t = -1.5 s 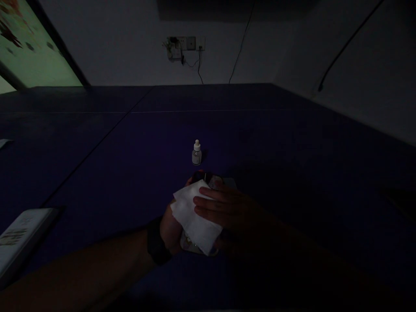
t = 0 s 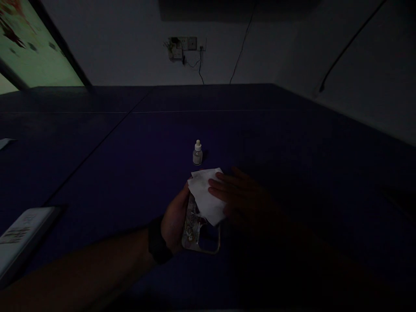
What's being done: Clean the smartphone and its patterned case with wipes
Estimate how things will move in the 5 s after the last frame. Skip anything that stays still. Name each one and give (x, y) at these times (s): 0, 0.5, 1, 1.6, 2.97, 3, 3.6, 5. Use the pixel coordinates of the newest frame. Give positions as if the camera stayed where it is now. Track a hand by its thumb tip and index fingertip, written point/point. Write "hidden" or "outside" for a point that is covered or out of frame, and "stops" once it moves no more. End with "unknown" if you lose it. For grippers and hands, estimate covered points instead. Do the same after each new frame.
patterned phone case: (202, 215) (202, 216) (204, 213) (204, 213) (204, 207) (205, 207) (205, 207) (198, 202)
white wipe: (208, 194) (198, 199) (197, 228) (204, 212) (194, 243) (195, 245) (194, 228) (203, 250)
left hand: (198, 181)/(214, 183) (199, 185)/(210, 184) (197, 181)/(208, 191) (193, 179)/(208, 188) (197, 180)/(206, 198) (197, 179)/(206, 198) (194, 180)/(208, 196) (188, 177)/(220, 193)
right hand: (218, 217)/(205, 196) (212, 236)/(198, 201) (216, 258)/(197, 221) (215, 239)/(201, 212) (213, 266)/(192, 234) (214, 268)/(194, 238) (211, 277)/(193, 229) (220, 249)/(204, 241)

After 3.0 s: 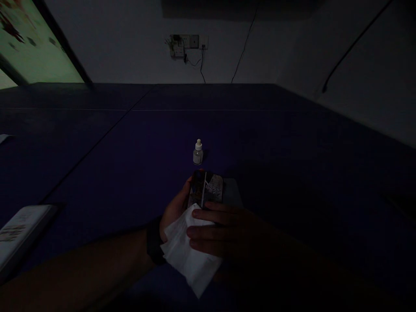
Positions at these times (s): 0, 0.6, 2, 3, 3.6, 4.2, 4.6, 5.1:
patterned phone case: (204, 209) (204, 209) (197, 204) (197, 201) stops
white wipe: (193, 248) (193, 231) (202, 254) (203, 232) (202, 214) (203, 234) (204, 226) (195, 228)
left hand: (196, 180)/(205, 200) (194, 181)/(208, 198) (187, 178)/(220, 194) (187, 175)/(216, 185) (183, 178)/(209, 179) (188, 176)/(215, 183) (187, 176)/(211, 181) (189, 177)/(211, 183)
right hand: (212, 272)/(192, 241) (209, 281)/(191, 231) (219, 253)/(203, 244) (225, 237)/(206, 228) (219, 236)/(204, 218) (218, 245)/(202, 228) (218, 238)/(203, 220) (216, 234)/(197, 220)

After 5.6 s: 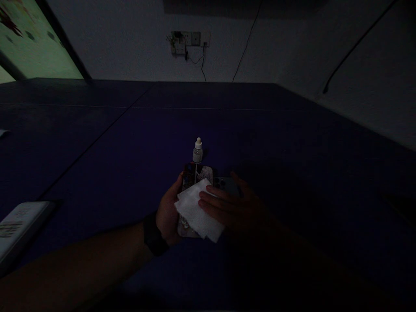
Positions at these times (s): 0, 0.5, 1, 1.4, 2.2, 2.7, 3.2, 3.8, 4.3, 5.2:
white wipe: (200, 209) (200, 215) (188, 231) (186, 234) (189, 228) (186, 248) (193, 251) (197, 207) (190, 226) (189, 240)
left hand: (186, 174)/(207, 180) (189, 175)/(207, 186) (193, 176)/(212, 186) (192, 175)/(212, 184) (191, 175)/(206, 188) (193, 175)/(206, 194) (193, 175)/(214, 193) (188, 176)/(204, 182) (191, 178)/(207, 187) (191, 178)/(207, 188)
right hand: (216, 222)/(198, 210) (210, 233)/(193, 218) (204, 242)/(186, 228) (203, 237)/(185, 228) (203, 235)/(185, 225) (205, 252)/(186, 237) (208, 259)/(188, 246) (211, 234)/(193, 211) (205, 247)/(187, 223) (203, 250)/(187, 233)

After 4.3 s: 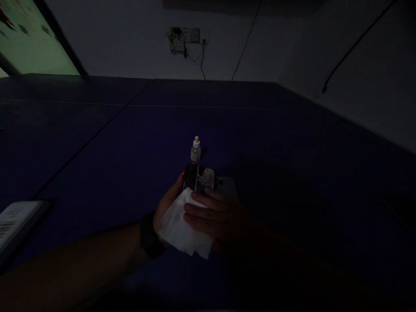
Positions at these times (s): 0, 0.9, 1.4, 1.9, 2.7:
white wipe: (188, 224) (187, 239) (192, 249) (201, 235) (197, 248)
right hand: (203, 246)/(185, 222) (201, 249)/(185, 232) (206, 264)/(189, 242) (210, 247)/(195, 228) (205, 258)/(191, 242)

